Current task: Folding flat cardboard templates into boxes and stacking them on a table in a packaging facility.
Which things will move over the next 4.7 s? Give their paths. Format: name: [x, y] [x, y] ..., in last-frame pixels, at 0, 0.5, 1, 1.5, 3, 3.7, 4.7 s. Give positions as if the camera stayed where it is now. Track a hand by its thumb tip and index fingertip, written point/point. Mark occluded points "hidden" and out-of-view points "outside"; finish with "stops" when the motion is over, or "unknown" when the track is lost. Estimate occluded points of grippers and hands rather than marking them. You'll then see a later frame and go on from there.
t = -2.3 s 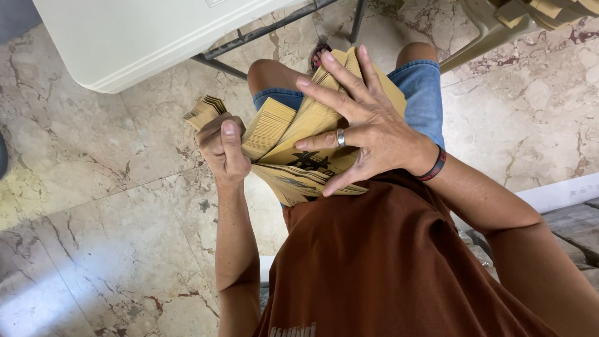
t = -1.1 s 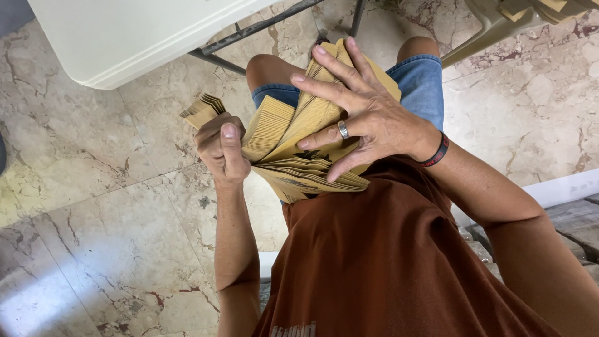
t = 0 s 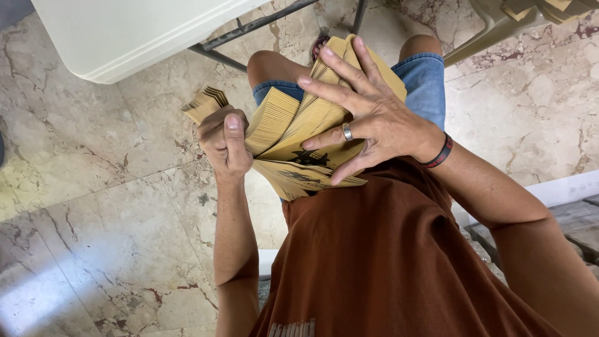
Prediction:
stack of flat cardboard box templates: [301, 136] [302, 136] [301, 134] [303, 131] outside outside outside
left hand: [233, 116]/[235, 148] [232, 117]/[235, 149] [243, 103]/[243, 123] [267, 146]/[247, 87] outside outside outside
right hand: [326, 189]/[298, 147] [325, 179]/[301, 147] [365, 126]/[403, 56] [356, 160]/[361, 114] outside outside outside

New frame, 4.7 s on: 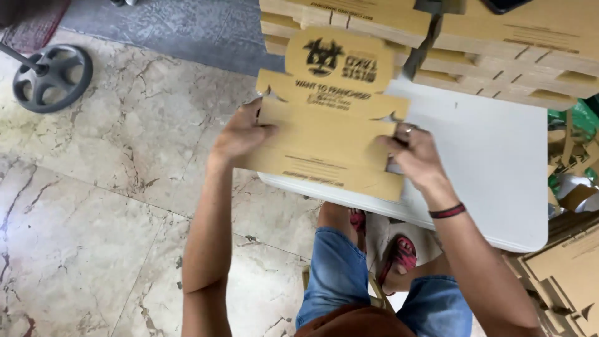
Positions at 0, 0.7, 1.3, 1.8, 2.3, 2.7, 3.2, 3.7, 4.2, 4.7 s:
stack of flat cardboard box templates: [328, 122] [310, 129] [312, 129] [313, 101] stops
left hand: [285, 131]/[284, 109] [265, 115]/[240, 100] [240, 145]/[237, 133] [246, 192]/[260, 187] [546, 289]/[529, 250] [563, 265]/[548, 239] [561, 267]/[545, 241] [561, 265]/[544, 246] [560, 264]/[544, 247] [555, 263]/[541, 248]
right hand: [385, 141]/[387, 136] [354, 141]/[366, 146] [360, 191]/[360, 162] [472, 249]/[464, 266] outside outside outside outside outside outside

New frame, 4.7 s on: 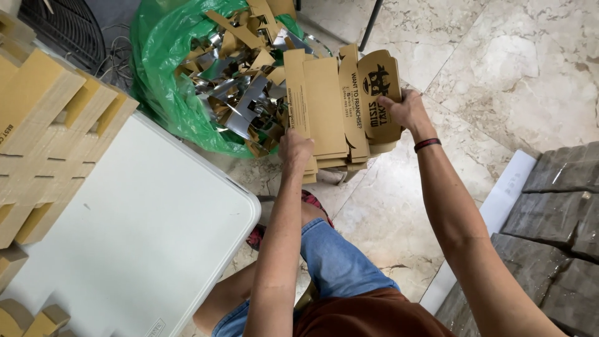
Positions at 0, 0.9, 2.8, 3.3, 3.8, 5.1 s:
stack of flat cardboard box templates: [337, 105] [342, 110] [121, 213] [118, 281] [124, 254] [214, 336]
left hand: [312, 140]/[301, 138] [313, 143]/[299, 135] [92, 268]/[10, 278] [100, 313]/[109, 285] [95, 304]/[85, 256] outside/[180, 324]
right hand: [376, 97]/[383, 98] [381, 105]/[401, 95] unknown

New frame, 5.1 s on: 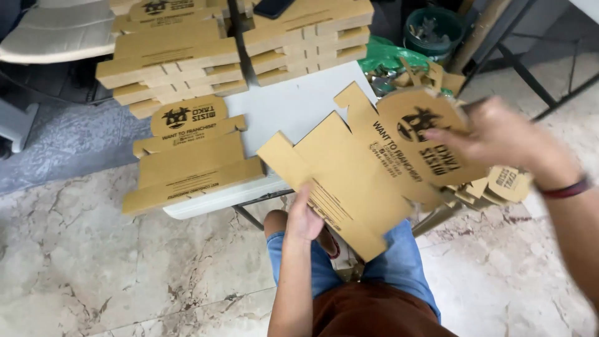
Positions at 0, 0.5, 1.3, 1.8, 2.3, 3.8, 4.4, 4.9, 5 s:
stack of flat cardboard box templates: [370, 168] [361, 198] [322, 256] [321, 260] [328, 263] [334, 272] [332, 275] [330, 261] [328, 261]
left hand: [304, 189]/[320, 172] [339, 211]/[324, 212] [282, 239]/[281, 237] [270, 234]/[261, 219] [287, 218]/[286, 243] [262, 230]/[268, 260] [261, 236]/[271, 265] [258, 232]/[263, 261] [258, 231]/[263, 259]
right hand: [433, 144]/[460, 156] [387, 207]/[402, 225] [339, 203]/[363, 214] [322, 229]/[349, 230] [313, 248]/[332, 237] [372, 267]/[365, 265] [369, 270]/[360, 268] [368, 249]/[348, 240] [366, 265]/[350, 243]

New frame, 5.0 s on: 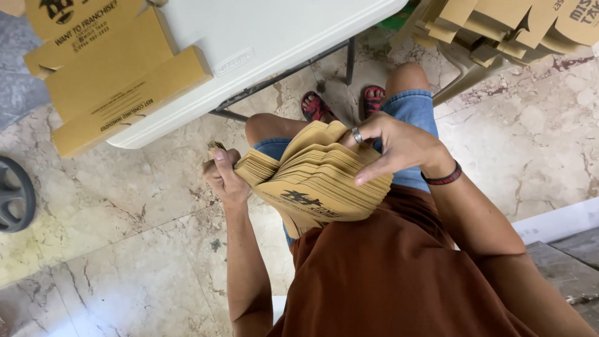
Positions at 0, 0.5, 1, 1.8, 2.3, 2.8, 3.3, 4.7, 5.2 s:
stack of flat cardboard box templates: [309, 178] [305, 182] [306, 182] [304, 183] [304, 183] [301, 182] stops
left hand: [218, 153]/[238, 181] [206, 163]/[230, 187] [208, 161]/[233, 184] [210, 162]/[235, 186] [211, 162]/[234, 187] [213, 160]/[237, 183] [213, 161]/[235, 185] [221, 161]/[229, 188] [222, 161]/[230, 189]
right hand: [354, 184]/[332, 156] [339, 188]/[320, 168] [334, 174]/[312, 152] [337, 190]/[316, 164] [332, 178]/[313, 155] [338, 208]/[306, 155] [330, 198]/[307, 157] [333, 202]/[304, 156] [327, 190]/[304, 152]

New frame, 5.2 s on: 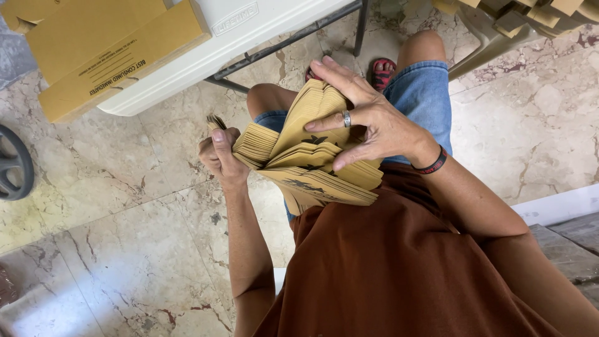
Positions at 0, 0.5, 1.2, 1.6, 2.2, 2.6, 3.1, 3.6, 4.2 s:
stack of flat cardboard box templates: [299, 157] [296, 150] [288, 159] [299, 148] outside outside outside outside [46, 6]
thin bunch of flat cardboard box templates: hidden hidden [371, 93] outside outside stops
left hand: [219, 133]/[228, 163] [233, 119]/[252, 101] [257, 131]/[239, 118] [256, 148]/[248, 126] outside outside outside outside [41, 88]/[22, 70]
right hand: [331, 167]/[308, 126] [332, 169]/[346, 148] [562, 91]/[567, 81] outside outside outside outside outside [135, 15]/outside

